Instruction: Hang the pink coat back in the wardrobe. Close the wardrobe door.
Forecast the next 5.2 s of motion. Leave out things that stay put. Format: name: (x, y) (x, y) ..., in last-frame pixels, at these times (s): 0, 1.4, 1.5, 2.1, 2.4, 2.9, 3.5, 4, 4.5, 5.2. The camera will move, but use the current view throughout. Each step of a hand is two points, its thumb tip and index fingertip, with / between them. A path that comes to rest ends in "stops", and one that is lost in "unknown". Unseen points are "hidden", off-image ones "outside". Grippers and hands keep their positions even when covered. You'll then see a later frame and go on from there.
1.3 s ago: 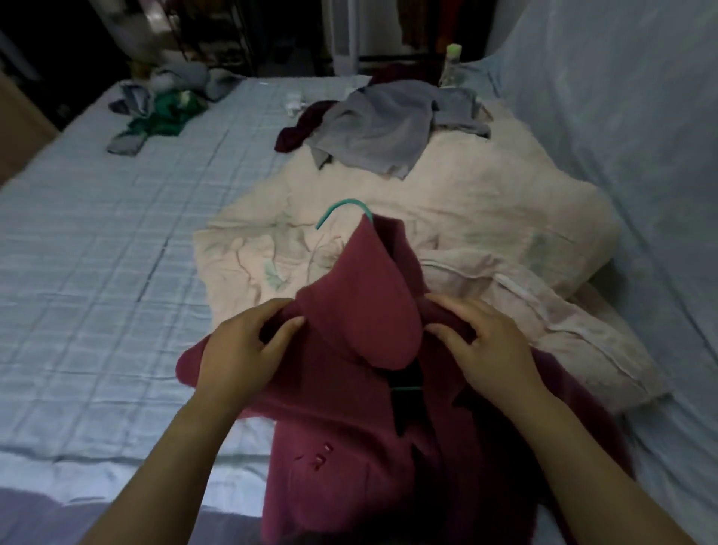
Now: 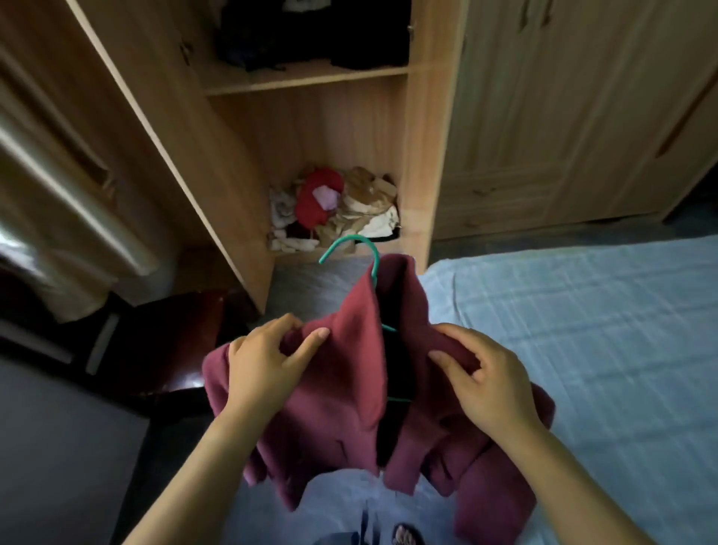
pink coat on a teal hanger: (376, 410) outside outside outside outside outside stops
light wooden wardrobe door with gold handle: (185, 146) (185, 146) (185, 146) (185, 146) (185, 146) (185, 146) (185, 146) (185, 146) (185, 146) (134, 54)
left hand: (323, 330)/(302, 345) outside outside outside outside outside outside (247, 47)/(244, 52) (223, 121)/(219, 131) (131, 130)/(137, 140)
right hand: (429, 357)/(433, 330) outside outside outside outside outside outside (275, 47)/(283, 56) (248, 106)/(254, 118) (129, 100)/(147, 94)

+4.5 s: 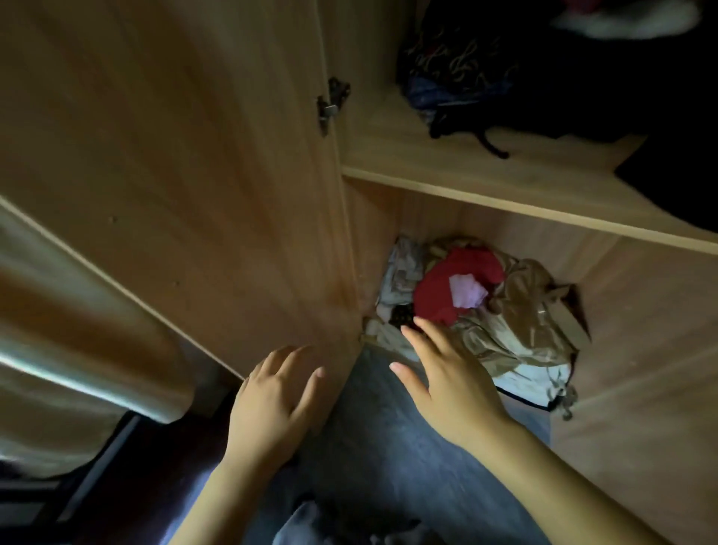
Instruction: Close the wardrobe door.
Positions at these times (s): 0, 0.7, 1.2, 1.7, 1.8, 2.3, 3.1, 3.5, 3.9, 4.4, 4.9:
light wooden wardrobe door with gold handle: (196, 163) (214, 162) (283, 153) (419, 143) (441, 125) (473, 65) (446, 48) (452, 282) stops
light wooden wardrobe door with gold handle: (651, 461) (651, 461) (651, 461) (651, 461) (651, 461) (651, 461) (651, 461) (651, 461) (651, 461) outside outside
left hand: (322, 369)/(316, 348) (126, 341)/(155, 324) (152, 307)/(189, 290) (280, 274)/(318, 245) (325, 250)/(355, 220) (487, 150)/(507, 109) (502, 133)/(519, 88) (537, 288)/(549, 263) outside outside outside
right hand: (394, 357)/(402, 326) (124, 300)/(186, 261) (145, 308)/(185, 277) (371, 323)/(420, 276) (420, 306)/(477, 259) (556, 207)/(624, 151) (584, 150)/(625, 106) (632, 380)/(668, 362) outside unknown

